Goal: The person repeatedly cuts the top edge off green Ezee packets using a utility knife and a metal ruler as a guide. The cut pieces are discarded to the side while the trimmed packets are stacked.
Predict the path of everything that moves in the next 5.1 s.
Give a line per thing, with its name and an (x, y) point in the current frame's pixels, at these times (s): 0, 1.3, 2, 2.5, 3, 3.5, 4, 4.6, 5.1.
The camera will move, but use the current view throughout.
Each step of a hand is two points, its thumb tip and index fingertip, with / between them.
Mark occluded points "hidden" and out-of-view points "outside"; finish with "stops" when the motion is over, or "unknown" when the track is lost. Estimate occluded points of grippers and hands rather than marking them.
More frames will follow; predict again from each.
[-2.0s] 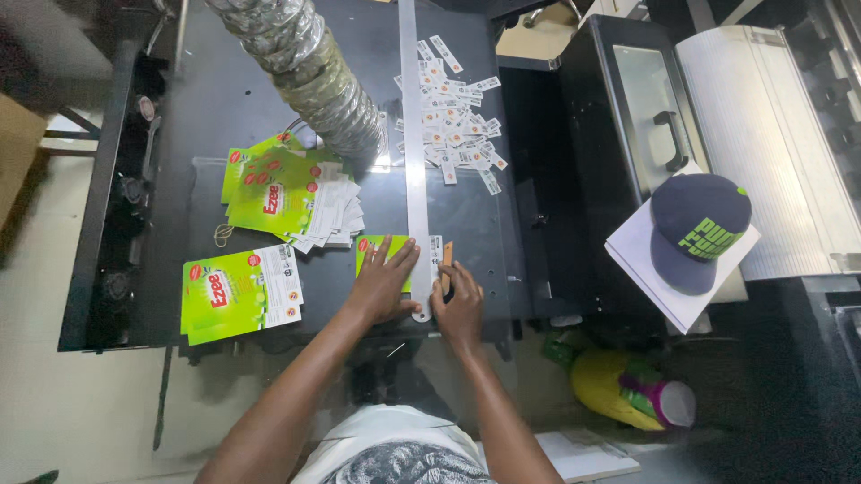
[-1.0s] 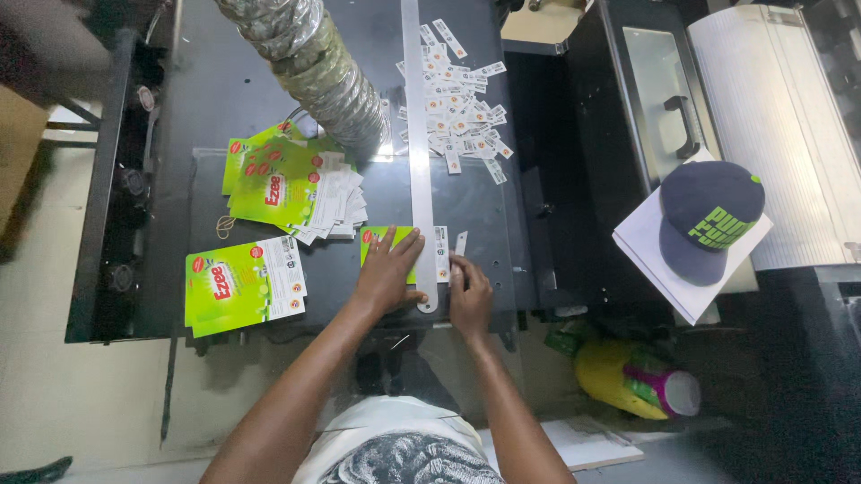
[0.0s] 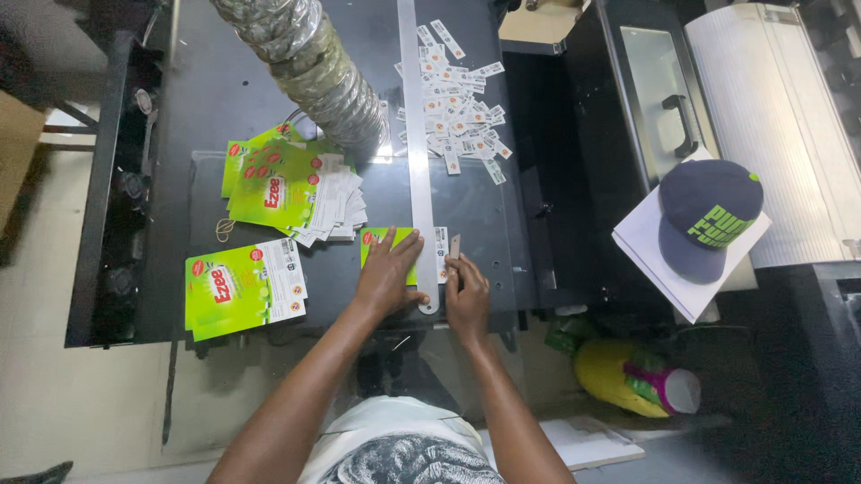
utility knife: (453, 254) (452, 250) (441, 251) (445, 286) (444, 311) (454, 266) (474, 270) stops
green Ezee packet: (400, 255) (398, 256) (398, 256) (398, 256) (398, 256) (398, 256) (398, 256) (395, 261) (386, 270)
white packet edge strip: hidden hidden hidden hidden hidden (442, 254) (464, 253) stops
left hand: (426, 304)/(423, 243) (425, 302)/(424, 241) (425, 289)/(430, 240) (421, 288)/(428, 241) (424, 298)/(426, 241) (425, 297)/(427, 242) (426, 302)/(426, 241) (414, 284)/(370, 252) (385, 289)/(366, 262)
right hand: (454, 272)/(446, 263) (455, 261)/(458, 236) (434, 256)/(430, 244) (442, 303)/(439, 293) (439, 323)/(437, 312) (451, 280)/(454, 265) (473, 283)/(472, 273) stops

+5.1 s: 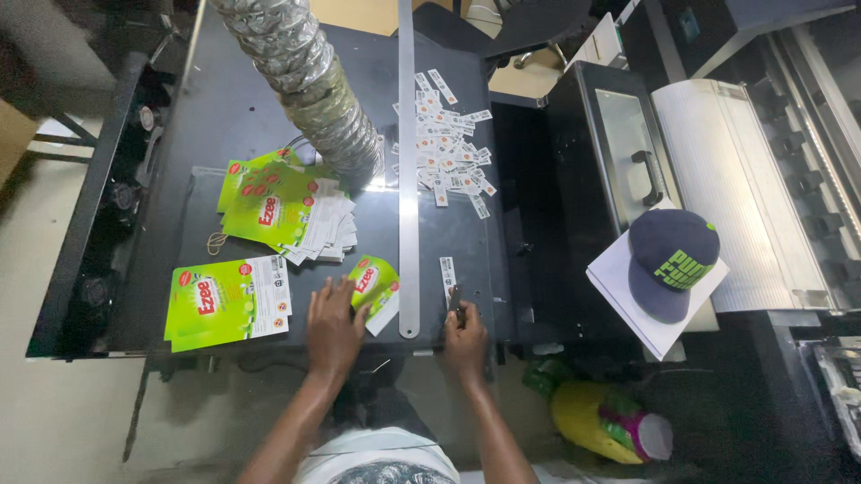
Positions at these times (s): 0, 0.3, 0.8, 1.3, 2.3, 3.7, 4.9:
utility knife: (456, 302) (457, 303) (463, 300) (450, 200) (474, 309) (435, 313) (431, 310)
green Ezee packet: (373, 292) (307, 218) (284, 205) stops
green Ezee packet: (230, 297) (230, 297) (230, 297) (238, 301) (277, 312) (393, 283) (391, 281)
white packet edge strip: (448, 280) (448, 280) (450, 281) (448, 185) hidden hidden hidden
left hand: (370, 309)/(354, 283) (307, 237)/(285, 212) (281, 229)/(245, 208) (245, 357)/(237, 319) (276, 340)/(293, 319) (413, 306)/(406, 273) (412, 305)/(407, 275)
right hand: (455, 314)/(455, 307) (454, 316)/(455, 309) (459, 308)/(455, 310) (446, 212)/(446, 209) (474, 319)/(473, 327) (438, 327)/(434, 317) (436, 320)/(431, 324)

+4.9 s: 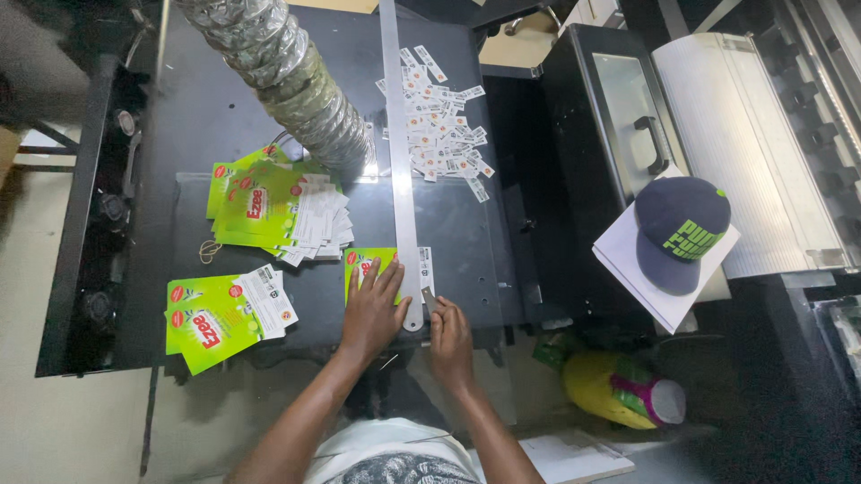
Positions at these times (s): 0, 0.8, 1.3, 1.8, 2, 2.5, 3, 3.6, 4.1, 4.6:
utility knife: (430, 302) (447, 301) (432, 267) (425, 253) (425, 266) (429, 275) (430, 267) (428, 264) (436, 263) (424, 263)
left hand: (411, 299)/(404, 268) (413, 298)/(405, 267) (413, 300)/(406, 268) (413, 325)/(405, 269) (413, 328)/(403, 269) (411, 325)/(404, 268) (417, 327)/(409, 266) stops
right hand: (437, 313)/(432, 317) (453, 312)/(445, 315) (431, 280)/(434, 269) (421, 263)/(420, 245) (421, 274)/(418, 257) (429, 291)/(433, 267) (432, 281)/(434, 261) (423, 272)/(422, 252) (435, 268)/(437, 249) (419, 273)/(419, 251)

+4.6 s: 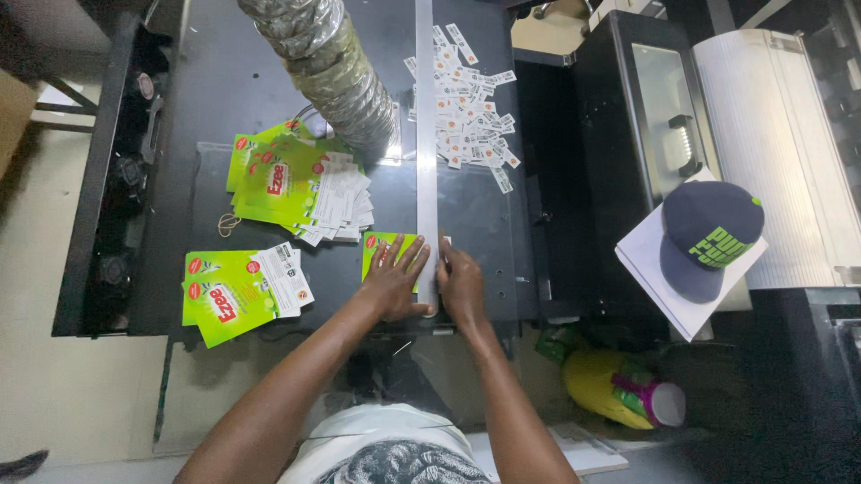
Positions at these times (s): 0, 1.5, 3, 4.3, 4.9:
utility knife: (444, 253) (439, 289) (457, 250) (442, 295) (448, 292)
right hand: (438, 263)/(440, 240) (438, 304)/(438, 281) (458, 261)/(458, 263) (443, 316)/(441, 293) (460, 312)/(462, 296)

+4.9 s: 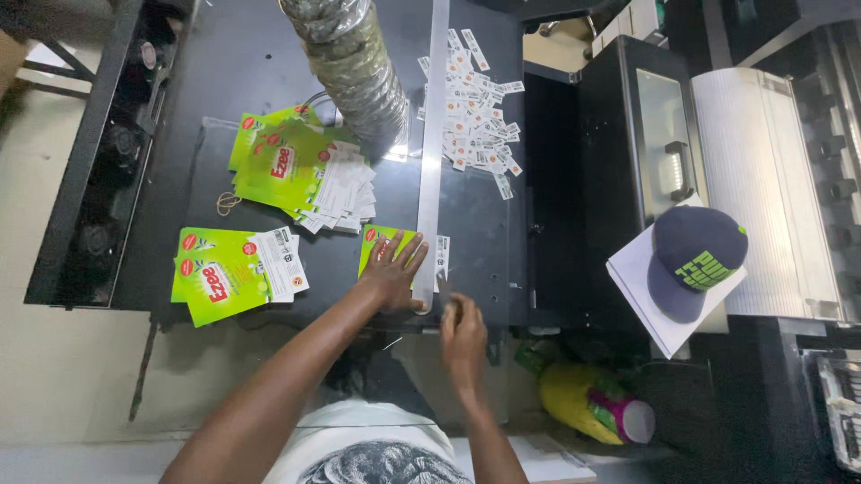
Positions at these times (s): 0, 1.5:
utility knife: (444, 290) (418, 298)
left hand: (428, 307)/(425, 249) (402, 294)/(360, 259)
right hand: (454, 310)/(457, 296) (427, 311)/(421, 306)

